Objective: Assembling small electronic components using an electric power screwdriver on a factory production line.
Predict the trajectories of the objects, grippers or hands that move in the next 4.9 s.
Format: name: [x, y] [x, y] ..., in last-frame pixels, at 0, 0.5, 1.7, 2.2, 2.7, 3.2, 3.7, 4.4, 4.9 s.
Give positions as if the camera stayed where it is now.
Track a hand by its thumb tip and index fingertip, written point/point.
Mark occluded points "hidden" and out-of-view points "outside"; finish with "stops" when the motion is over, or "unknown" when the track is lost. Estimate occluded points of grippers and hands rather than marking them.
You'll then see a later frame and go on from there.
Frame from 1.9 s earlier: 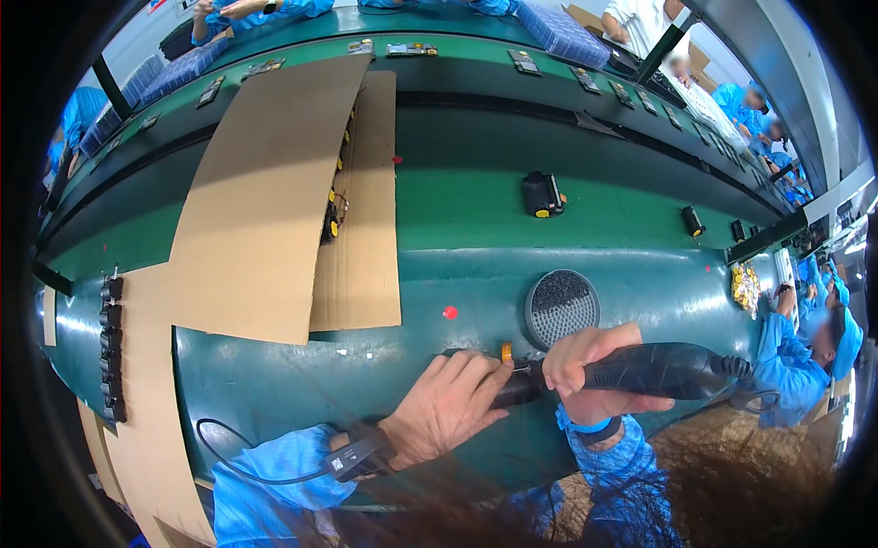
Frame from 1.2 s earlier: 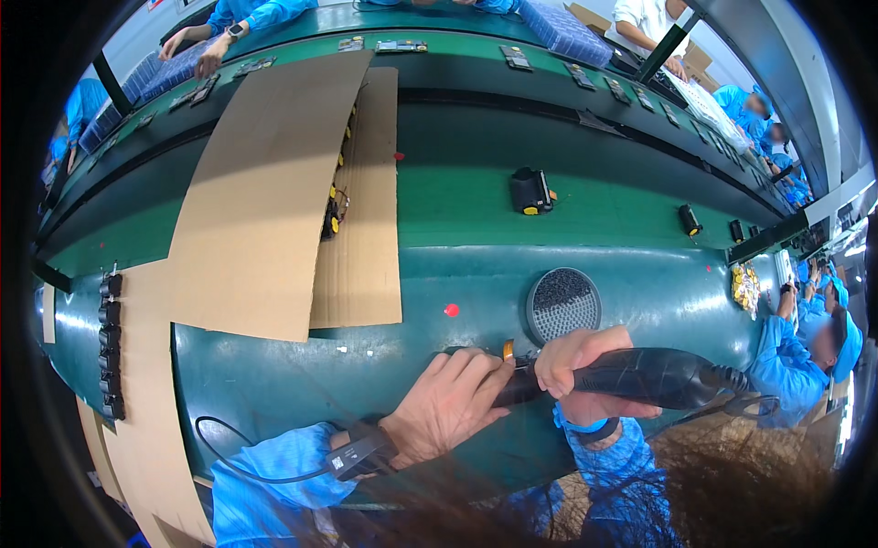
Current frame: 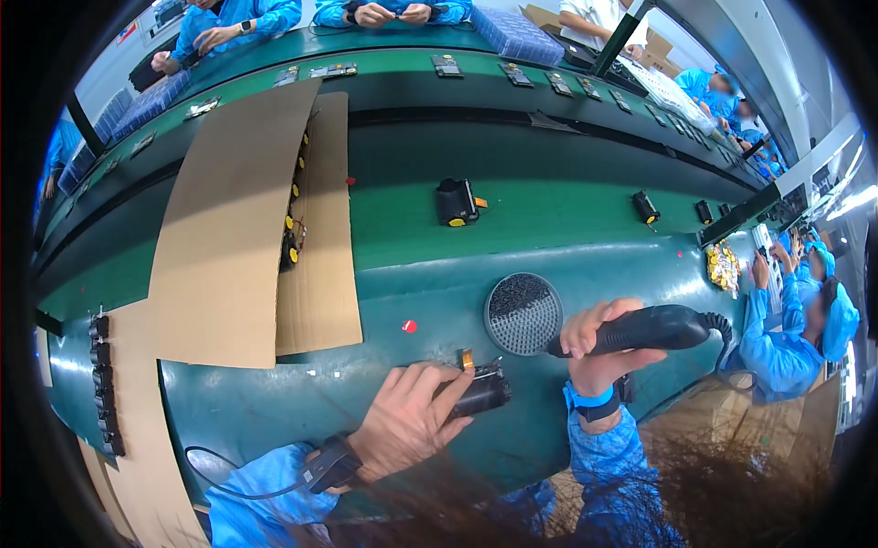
black electric screwdriver: [639, 330] [634, 329] [576, 390] [557, 374] [667, 358] hidden hidden [640, 343] [662, 343]
black printer module with orange ribbon: [477, 390] [476, 392] hidden [465, 395] [377, 413] [281, 446] [126, 477] [119, 468] [119, 468]
black printer module with orange ribbon: [457, 203] [457, 203] [457, 203] [457, 203] [457, 203] [457, 203] [457, 203] [457, 203] [407, 253]
right hand: [672, 362]/[609, 314] [666, 360]/[603, 314] [618, 439]/[525, 375] [599, 428]/[505, 376] [711, 387]/[661, 339] [686, 352]/[644, 316] [706, 344]/[658, 317] [694, 361]/[639, 326] [701, 369]/[644, 328]

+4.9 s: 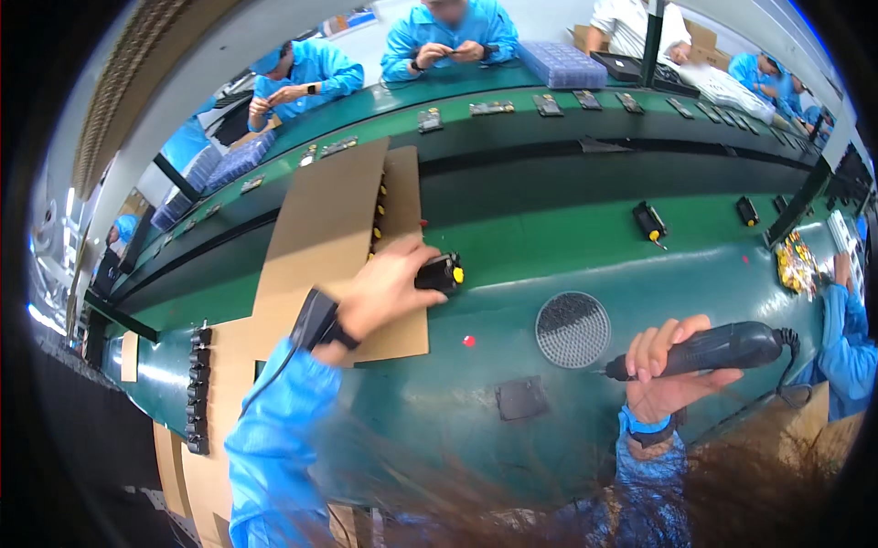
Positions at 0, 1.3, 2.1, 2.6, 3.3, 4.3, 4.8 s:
black electric screwdriver: [700, 352] [670, 326] [632, 369] [613, 365] [654, 345] [652, 310] [594, 376]
black printer module with orange ribbon: [439, 274] [524, 396] [518, 397] stops
left hand: [438, 298]/[436, 256] [519, 429]/[526, 384] [518, 427]/[524, 381] [519, 427]/[524, 379] [517, 425]/[521, 379] stops
right hand: [744, 380]/[681, 337] [703, 353]/[640, 314] [688, 411]/[600, 355] [660, 408]/[581, 351] [698, 386]/[625, 328] [697, 338]/[636, 290] [648, 422]/[561, 363]

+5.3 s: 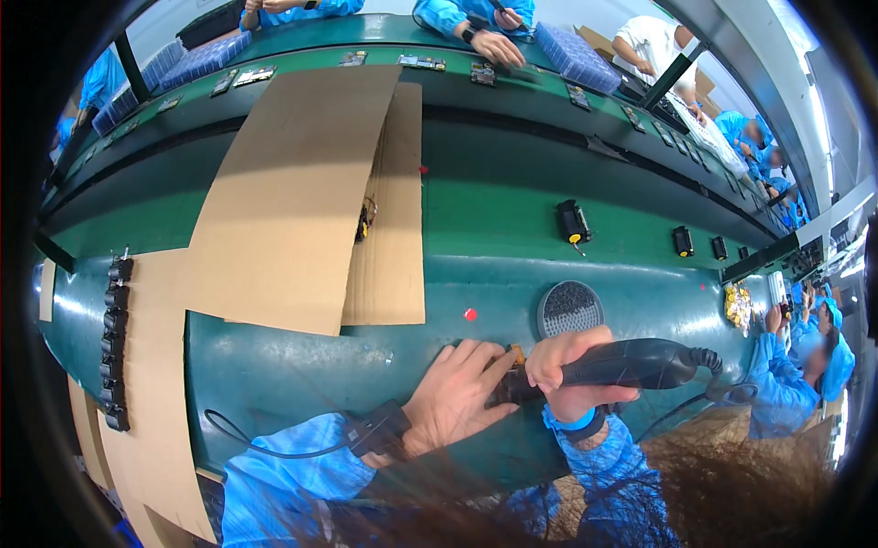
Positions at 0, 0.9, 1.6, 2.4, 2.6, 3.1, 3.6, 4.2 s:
black electric screwdriver: [613, 364] [686, 359] hidden hidden [664, 348] [625, 357] [642, 336] [681, 341]
black printer module with orange ribbon: [513, 385] [394, 391] [128, 473] [116, 422] [120, 446] stops
black printer module with orange ribbon: [572, 222] [572, 222] [572, 222] [572, 222] [572, 222] [539, 229] [588, 379] [567, 373]
left hand: [509, 408]/[515, 356] [411, 423]/[413, 376] [147, 481]/[107, 447] [131, 429]/[95, 407] [198, 386]/[164, 339] [487, 221]/[532, 212] [514, 400]/[521, 345] [514, 404]/[528, 355]
right hand: [646, 404]/[574, 354] [712, 382]/[674, 339] [719, 359]/[688, 329] [714, 364]/[682, 327] [678, 361]/[637, 332] [630, 386]/[590, 348] [654, 361]/[604, 323] [712, 359]/[660, 321]

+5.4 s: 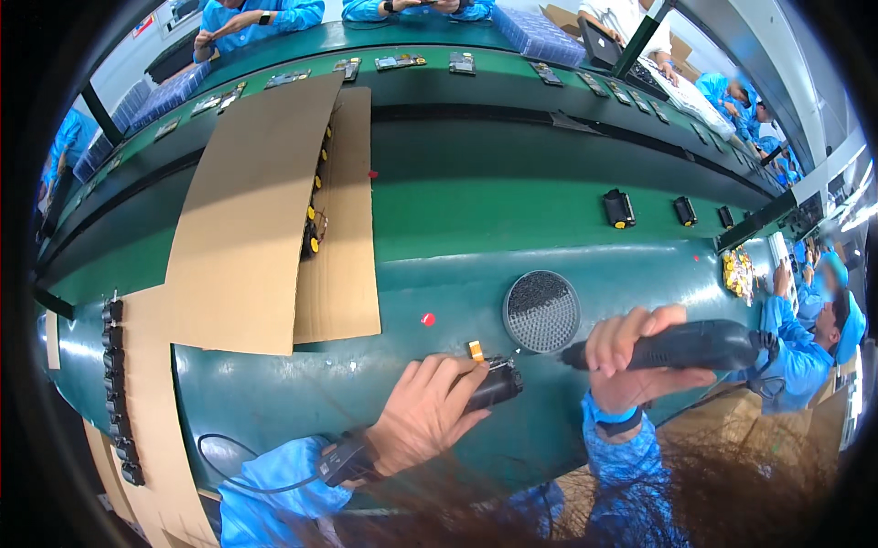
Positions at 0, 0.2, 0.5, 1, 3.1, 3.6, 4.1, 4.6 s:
black electric screwdriver: [665, 348] [629, 370] [605, 362] [596, 361] [597, 382] [575, 384] [565, 384] [673, 348]
black printer module with orange ribbon: [491, 385] [485, 384] [484, 385] [483, 383] [473, 394] [471, 394] [469, 397] [400, 438]
left hand: [481, 415]/[483, 368] [479, 415]/[484, 370] [480, 416]/[485, 370] [481, 416]/[485, 370] [477, 417]/[476, 362] [479, 418]/[477, 363] [478, 413]/[477, 364] [417, 435]/[401, 387]
right hand: [713, 387]/[646, 328] [678, 415]/[593, 352] [660, 408]/[571, 343] [634, 409]/[551, 347] [647, 430]/[558, 363] [624, 437]/[535, 364] [602, 432]/[517, 373] [715, 373]/[668, 328]

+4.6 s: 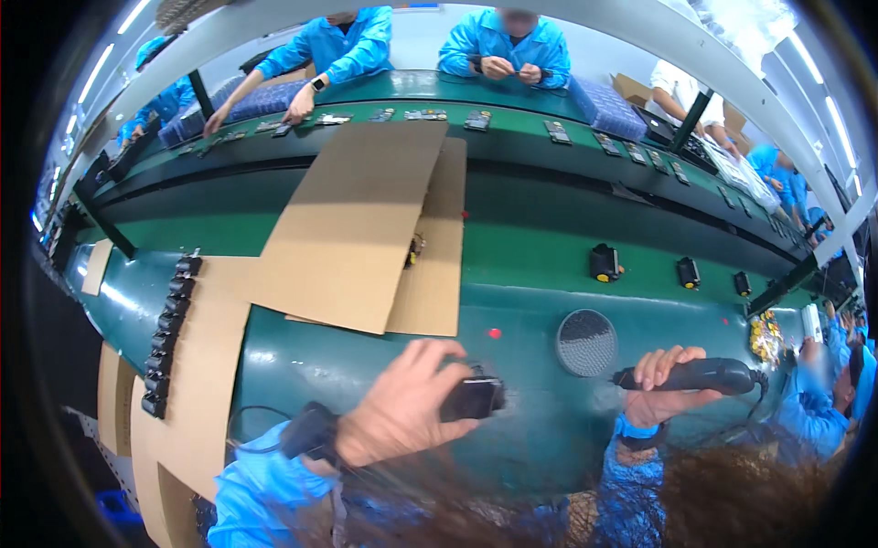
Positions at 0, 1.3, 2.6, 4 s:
black printer module with orange ribbon: [473, 397] [142, 449] [144, 428] [150, 421]
left hand: [470, 420]/[468, 376] [173, 446]/[139, 418] [162, 396]/[134, 375] [522, 336]/[554, 297]
right hand: [724, 399]/[686, 358] [729, 365]/[694, 343] [728, 358]/[690, 337] [719, 401]/[678, 360]

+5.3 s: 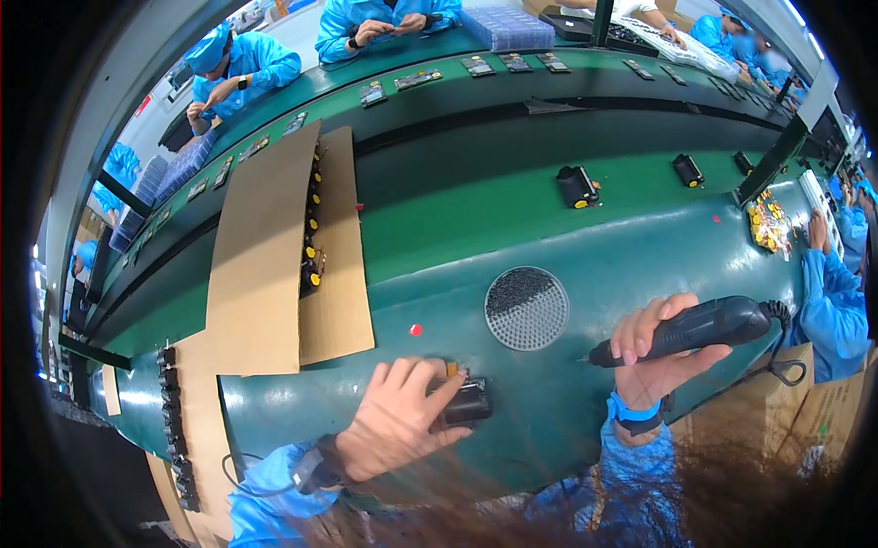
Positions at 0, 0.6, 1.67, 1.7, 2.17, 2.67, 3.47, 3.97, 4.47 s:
black electric screwdriver: [686, 330] [686, 328] [537, 310] [537, 312] [583, 360] [539, 389] [564, 368] [534, 321] [535, 322]
round perforated screw tray: [527, 308] [483, 309] [453, 317] stops
left hand: [458, 429]/[464, 375] [466, 343]/[516, 271] [463, 437]/[468, 393] [463, 437]/[468, 393] [461, 437]/[465, 393] [460, 437]/[464, 393] [462, 436]/[453, 385] stops
right hand: [737, 355]/[668, 314] [737, 350]/[670, 308] [583, 348]/[504, 301] [584, 348]/[504, 302] [657, 410]/[550, 339] [602, 441]/[502, 379] [612, 426]/[518, 346] [591, 358]/[509, 305] [593, 359]/[510, 305]

